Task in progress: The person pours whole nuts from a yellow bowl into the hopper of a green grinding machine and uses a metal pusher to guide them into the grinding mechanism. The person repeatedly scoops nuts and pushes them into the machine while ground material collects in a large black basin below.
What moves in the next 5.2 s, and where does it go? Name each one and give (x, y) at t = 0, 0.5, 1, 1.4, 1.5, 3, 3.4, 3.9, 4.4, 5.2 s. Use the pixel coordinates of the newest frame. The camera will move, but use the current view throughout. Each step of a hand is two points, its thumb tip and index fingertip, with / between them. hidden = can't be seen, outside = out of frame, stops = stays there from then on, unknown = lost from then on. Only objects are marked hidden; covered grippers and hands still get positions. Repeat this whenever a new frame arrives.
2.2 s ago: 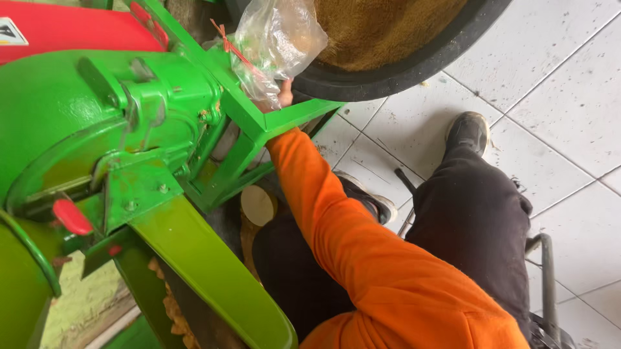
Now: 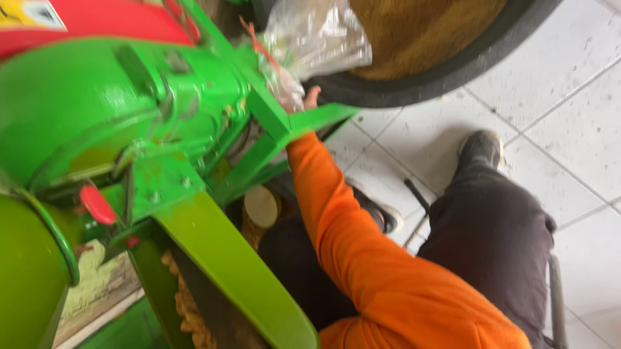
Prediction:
clear plastic bag: (310, 44) (310, 42) (328, 2) hidden hidden outside stops
red wing knob: (97, 205) (97, 205) (97, 205) (97, 205) (97, 205) (97, 205) (97, 205) (97, 205) (97, 205) (61, 184)
green sliding gate plate: (126, 240) (126, 240) (126, 240) (126, 240) (126, 240) (126, 240) (126, 240) (126, 240) (86, 122) (108, 131)
right hand: (319, 88)/(273, 73) (315, 82)/(271, 69) (297, 72)/(254, 65) (294, 72)/(257, 68) (297, 72)/(260, 66) (313, 57)/(289, 74) (352, 4)/outside outside/(228, 295) (68, 136)/(44, 117) (56, 144)/(14, 132)

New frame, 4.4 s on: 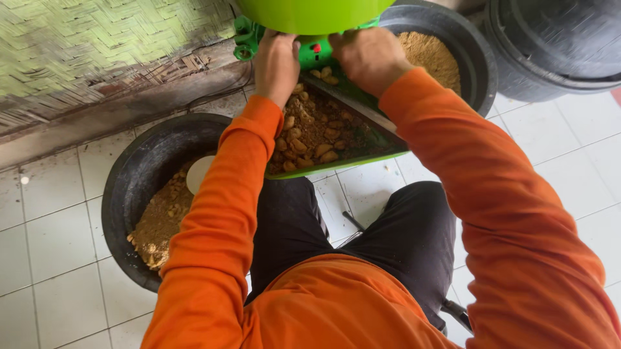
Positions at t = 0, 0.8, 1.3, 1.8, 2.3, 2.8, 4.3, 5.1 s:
red wing knob: (316, 47) (314, 60) hidden hidden hidden (317, 57) stops
green sliding gate plate: (314, 52) (312, 64) (314, 67) (314, 61) (312, 64) (316, 59) stops
left hand: (292, 43)/(297, 30) (296, 58)/(305, 42) (300, 53)/(302, 40) (299, 50)/(302, 40) (297, 52)/(298, 41) (306, 79)/(297, 91) (313, 91)/(298, 118) (315, 104)/(312, 113)
right hand: (339, 52)/(340, 39) (319, 47)/(314, 27) (318, 67)/(322, 53) (320, 59)/(318, 72) (325, 67)/(330, 64) (376, 123)/(384, 102) (375, 128)/(379, 111) (390, 142)/(393, 118)

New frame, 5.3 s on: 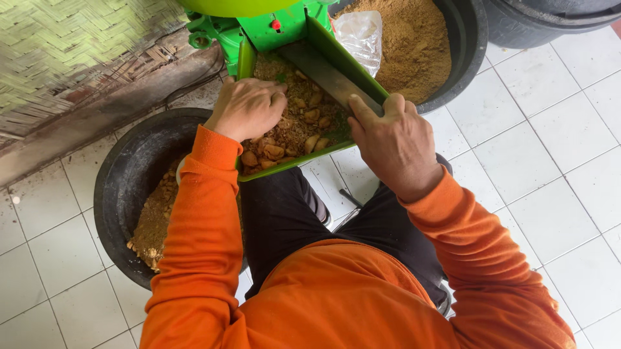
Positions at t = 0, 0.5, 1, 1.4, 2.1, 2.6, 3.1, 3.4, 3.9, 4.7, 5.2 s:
flat metal pusher blade: (335, 83) (364, 93) (342, 98) (334, 86) (405, 122) (372, 108) (339, 88) (339, 88) (405, 118) (349, 97) (355, 98)
left hand: (278, 93)/(270, 114) (278, 94)/(264, 121) (280, 93)/(265, 119) (281, 94)/(264, 120) (282, 97)/(277, 109) (281, 98)/(274, 116) (283, 98)/(282, 99) (282, 97)/(282, 99) (283, 97)/(281, 104) (283, 100)/(282, 105) (284, 99)/(287, 99)
right hand: (349, 122)/(351, 93) (390, 134)/(392, 109) (367, 140)/(371, 116) (351, 130)/(358, 104) (453, 165)/(452, 138) (411, 159)/(415, 135) (355, 127)/(360, 106) (354, 128)/(360, 103) (467, 150)/(467, 138) (373, 148)/(382, 109) (397, 144)/(401, 120)

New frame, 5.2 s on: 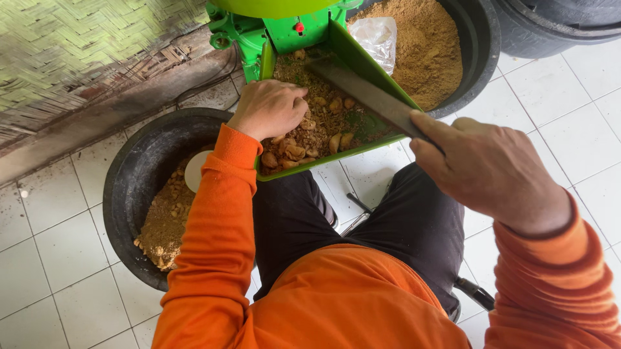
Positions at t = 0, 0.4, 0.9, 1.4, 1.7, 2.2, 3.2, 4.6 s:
flat metal pusher blade: (371, 97) (345, 94) (343, 91) (346, 82) (352, 86) (357, 96) (359, 93) (357, 99)
left hand: (298, 98)/(300, 98) (298, 99)/(298, 101) (295, 99)/(298, 94) (296, 99)/(299, 92) (296, 99)/(300, 92) (296, 97)/(298, 93) (303, 78)/(318, 47) outside/(274, 5)
right hand: (418, 143)/(420, 119) (376, 142)/(380, 108) (379, 141)/(384, 106) (369, 124)/(375, 92) (375, 134)/(382, 99) (384, 147)/(396, 113) (379, 143)/(402, 106) (414, 154)/(416, 125)

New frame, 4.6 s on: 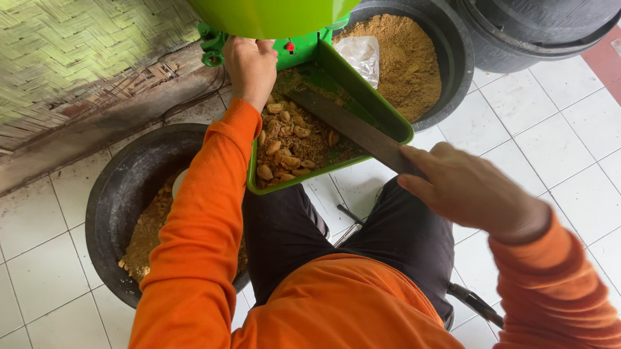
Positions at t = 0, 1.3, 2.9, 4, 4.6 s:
flat metal pusher blade: (354, 128) (334, 117) stops
dark cloth: hidden hidden hidden (511, 222) (607, 213)
left hand: (268, 28)/(270, 33) (273, 30)/(273, 25) (234, 59)/(269, 58) (556, 202)/(546, 194) (559, 227)/(556, 218)
right hand: (404, 178)/(406, 151) (296, 40)/(308, 51) outside (507, 220)/(547, 199) (620, 202)/(613, 196)

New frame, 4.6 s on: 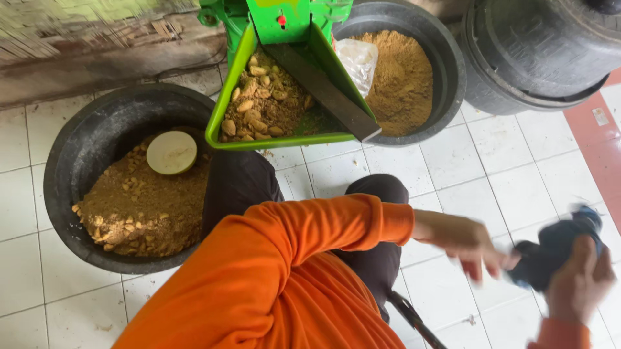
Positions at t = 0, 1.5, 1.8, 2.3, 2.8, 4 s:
flat metal pusher blade: (324, 91) (324, 91) (350, 91) (401, 105) (418, 108) (377, 84)
left hand: (510, 250)/(510, 246) (302, 5)/(302, 4) (296, 70)/(291, 72) (302, 84)/(307, 73) (300, 91)/(298, 94) (307, 89)/(279, 102)
right hand: (568, 241)/(563, 237) (380, 165)/(402, 129) (366, 140)/(382, 111) (451, 170)/(460, 154) (455, 163)/(469, 143) (385, 137)/(398, 118)

